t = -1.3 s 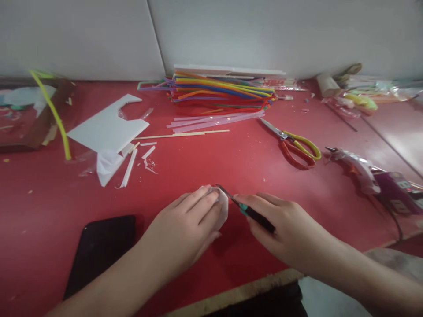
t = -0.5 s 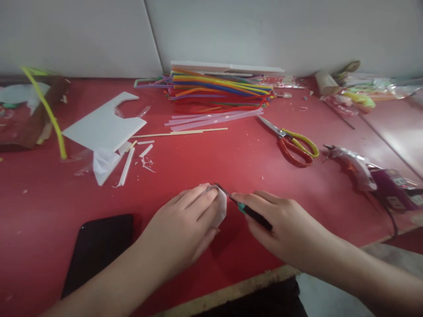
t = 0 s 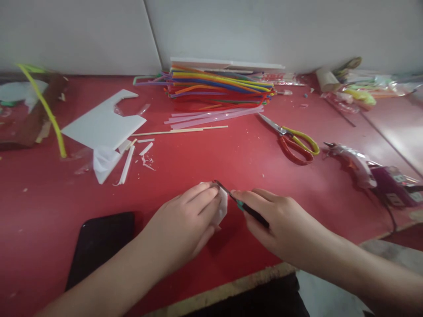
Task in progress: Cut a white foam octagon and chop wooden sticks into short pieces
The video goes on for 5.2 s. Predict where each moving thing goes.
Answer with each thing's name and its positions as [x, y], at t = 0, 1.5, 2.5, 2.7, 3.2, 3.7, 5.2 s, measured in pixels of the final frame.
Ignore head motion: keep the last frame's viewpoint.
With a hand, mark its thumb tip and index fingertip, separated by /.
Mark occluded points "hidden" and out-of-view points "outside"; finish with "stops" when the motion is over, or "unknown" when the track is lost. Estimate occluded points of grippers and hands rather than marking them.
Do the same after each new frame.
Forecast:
white foam octagon: [215, 203] [213, 205] [212, 213] [212, 213] [212, 213] [214, 202] [215, 178]
black and teal utility knife: [248, 209] [274, 222] [256, 171] [257, 170] [258, 169] [261, 167] [255, 185]
left hand: [213, 219]/[226, 197] [219, 225]/[224, 197] [226, 184]/[226, 187] [220, 170]/[218, 172] [163, 151]/[168, 147] [210, 222]/[216, 178] [193, 173]/[185, 145]
right hand: [253, 214]/[229, 197] [277, 228]/[253, 207] [250, 157]/[245, 144] [250, 157]/[246, 145] [251, 156]/[247, 145] [254, 154]/[251, 143] [237, 181]/[243, 168]

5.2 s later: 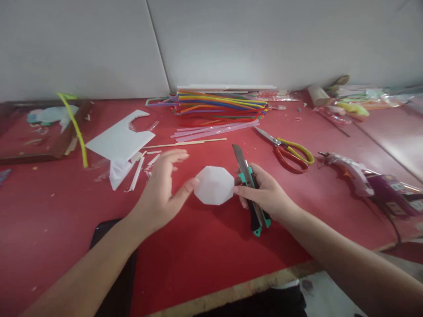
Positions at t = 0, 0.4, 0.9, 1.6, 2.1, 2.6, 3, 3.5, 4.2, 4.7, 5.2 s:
white foam octagon: [214, 185] [212, 203] [217, 205] [220, 212] stops
black and teal utility knife: [251, 191] [250, 200] [252, 197] [251, 212] [252, 213] [254, 212] [252, 214] [251, 216] [253, 217] [253, 217] [257, 221]
left hand: [194, 180]/[188, 156] [218, 212]/[214, 184] [215, 222]/[221, 205] [217, 230]/[224, 203] [217, 227]/[225, 203] [216, 224]/[226, 205] [217, 224]/[225, 205] [219, 222]/[225, 203] [219, 223]/[227, 204] [222, 221]/[225, 205] [225, 224]/[223, 205]
right hand: [234, 188]/[239, 176] [235, 192]/[238, 193] [248, 199]/[234, 190] [253, 216]/[227, 194] [253, 215]/[226, 196] [251, 213]/[225, 197] [250, 215]/[225, 200] [249, 214]/[224, 197] [251, 216]/[225, 199] [251, 218]/[225, 200] [258, 223]/[232, 204]

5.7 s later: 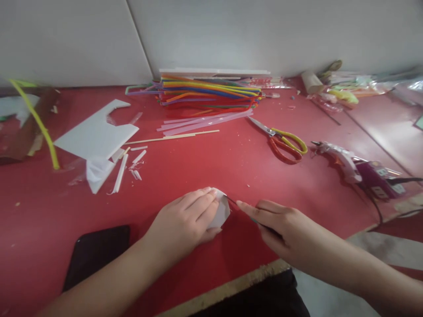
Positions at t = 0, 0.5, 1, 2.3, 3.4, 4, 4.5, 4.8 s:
white foam octagon: [217, 210] [214, 211] [210, 208] [212, 207] [212, 206] [211, 206] [210, 206] [221, 225]
black and teal utility knife: [262, 224] [269, 217] [249, 215] [243, 213] [244, 215] [249, 221] [265, 237] [273, 207]
left hand: [224, 226]/[221, 198] [219, 232]/[218, 201] [219, 225]/[211, 196] [208, 218]/[215, 195] [212, 220]/[220, 196] [213, 220]/[217, 197] [217, 223]/[215, 196] [221, 223]/[221, 208]
right hand: [261, 226]/[235, 202] [265, 220]/[244, 194] [251, 219]/[230, 190] [246, 216]/[219, 192] [246, 215]/[217, 194] [249, 222]/[221, 198] [269, 240]/[238, 212] [272, 211]/[253, 183]

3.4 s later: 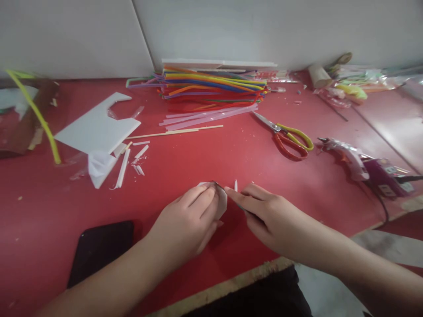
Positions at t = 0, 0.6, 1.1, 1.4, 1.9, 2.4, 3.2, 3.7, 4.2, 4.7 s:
white foam octagon: [215, 203] [214, 202] [213, 202] [225, 221] [223, 221] [223, 221] [219, 209] [215, 200] stops
black and teal utility knife: [249, 211] [253, 218] [270, 233] [279, 204] [257, 165] [268, 155] [258, 188] [257, 197] [254, 197] [253, 212]
left hand: [215, 216]/[224, 192] [217, 216]/[220, 193] [220, 219]/[218, 192] [226, 219]/[225, 204] [233, 187]/[232, 190] [162, 149]/[158, 155] [233, 227]/[239, 209] [222, 228]/[234, 213] [222, 224]/[231, 202] [219, 219]/[233, 199]
right hand: [250, 211]/[220, 190] [253, 219]/[225, 194] [273, 237]/[242, 208] [277, 207]/[258, 179] [249, 159]/[242, 134] [264, 147]/[258, 122] [254, 186]/[235, 165] [258, 203]/[232, 179] [257, 202]/[232, 182] [256, 216]/[233, 186]

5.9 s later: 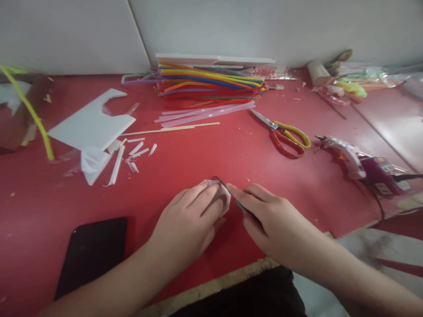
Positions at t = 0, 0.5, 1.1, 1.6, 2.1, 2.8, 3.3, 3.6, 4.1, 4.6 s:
white foam octagon: [214, 199] [214, 199] [215, 199] [215, 199] [214, 199] [213, 202] [215, 201] [215, 201] [214, 206] [214, 215]
black and teal utility knife: [246, 211] [248, 213] [252, 215] [259, 225] [266, 235] [259, 216] [249, 216] [265, 230] [268, 233] [266, 225]
left hand: [213, 214]/[227, 197] [216, 213]/[227, 195] [218, 213]/[229, 195] [219, 213]/[228, 195] [222, 215]/[229, 195] [219, 217]/[229, 198] [219, 216]/[226, 198] [220, 217]/[227, 197] [220, 221]/[227, 202] [222, 230]/[216, 194]
right hand: [249, 213]/[226, 188] [249, 212]/[222, 188] [254, 216]/[226, 193] [264, 226]/[234, 197] [269, 235]/[239, 205] [262, 222]/[241, 191] [253, 220]/[229, 192] [267, 234]/[238, 203] [273, 239]/[246, 207] [268, 231]/[243, 199]

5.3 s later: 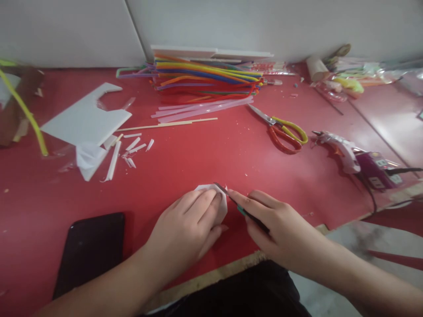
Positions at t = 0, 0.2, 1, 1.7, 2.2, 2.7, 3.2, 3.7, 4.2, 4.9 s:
white foam octagon: [212, 204] [213, 205] [213, 204] [212, 205] [213, 204] [214, 204] [215, 211] [210, 220] [251, 209] [256, 206]
black and teal utility knife: [249, 216] [249, 216] [249, 214] [250, 220] [248, 217] [259, 226] [269, 219] [244, 206] [280, 205] [286, 200]
small white foam sliver: hidden hidden hidden hidden hidden hidden [225, 191] [225, 191] [233, 186] [235, 186]
left hand: [218, 218]/[223, 198] [217, 217]/[222, 195] [219, 216]/[225, 195] [220, 217]/[223, 194] [222, 219]/[223, 195] [226, 221]/[222, 195] [229, 230]/[223, 200] [209, 172]/[215, 166] [233, 180]/[239, 166] [221, 188]/[234, 166]
right hand: [250, 218]/[227, 190] [251, 218]/[228, 191] [251, 217]/[226, 191] [250, 220]/[224, 194] [251, 217]/[224, 192] [262, 230]/[235, 200] [271, 224]/[248, 196] [232, 221]/[237, 202] [264, 214]/[271, 196] [266, 213]/[277, 192]

